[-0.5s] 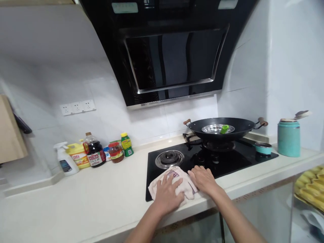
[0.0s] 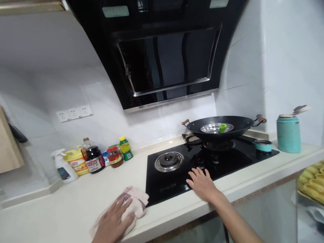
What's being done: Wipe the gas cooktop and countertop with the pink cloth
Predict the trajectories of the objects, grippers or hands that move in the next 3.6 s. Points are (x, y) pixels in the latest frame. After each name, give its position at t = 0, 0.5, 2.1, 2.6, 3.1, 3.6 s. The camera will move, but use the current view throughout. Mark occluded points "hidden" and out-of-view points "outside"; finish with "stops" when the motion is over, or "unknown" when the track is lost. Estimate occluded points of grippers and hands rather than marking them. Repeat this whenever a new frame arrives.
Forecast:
pink cloth: (123, 210) hidden (137, 182) (141, 194) (148, 163) (154, 159)

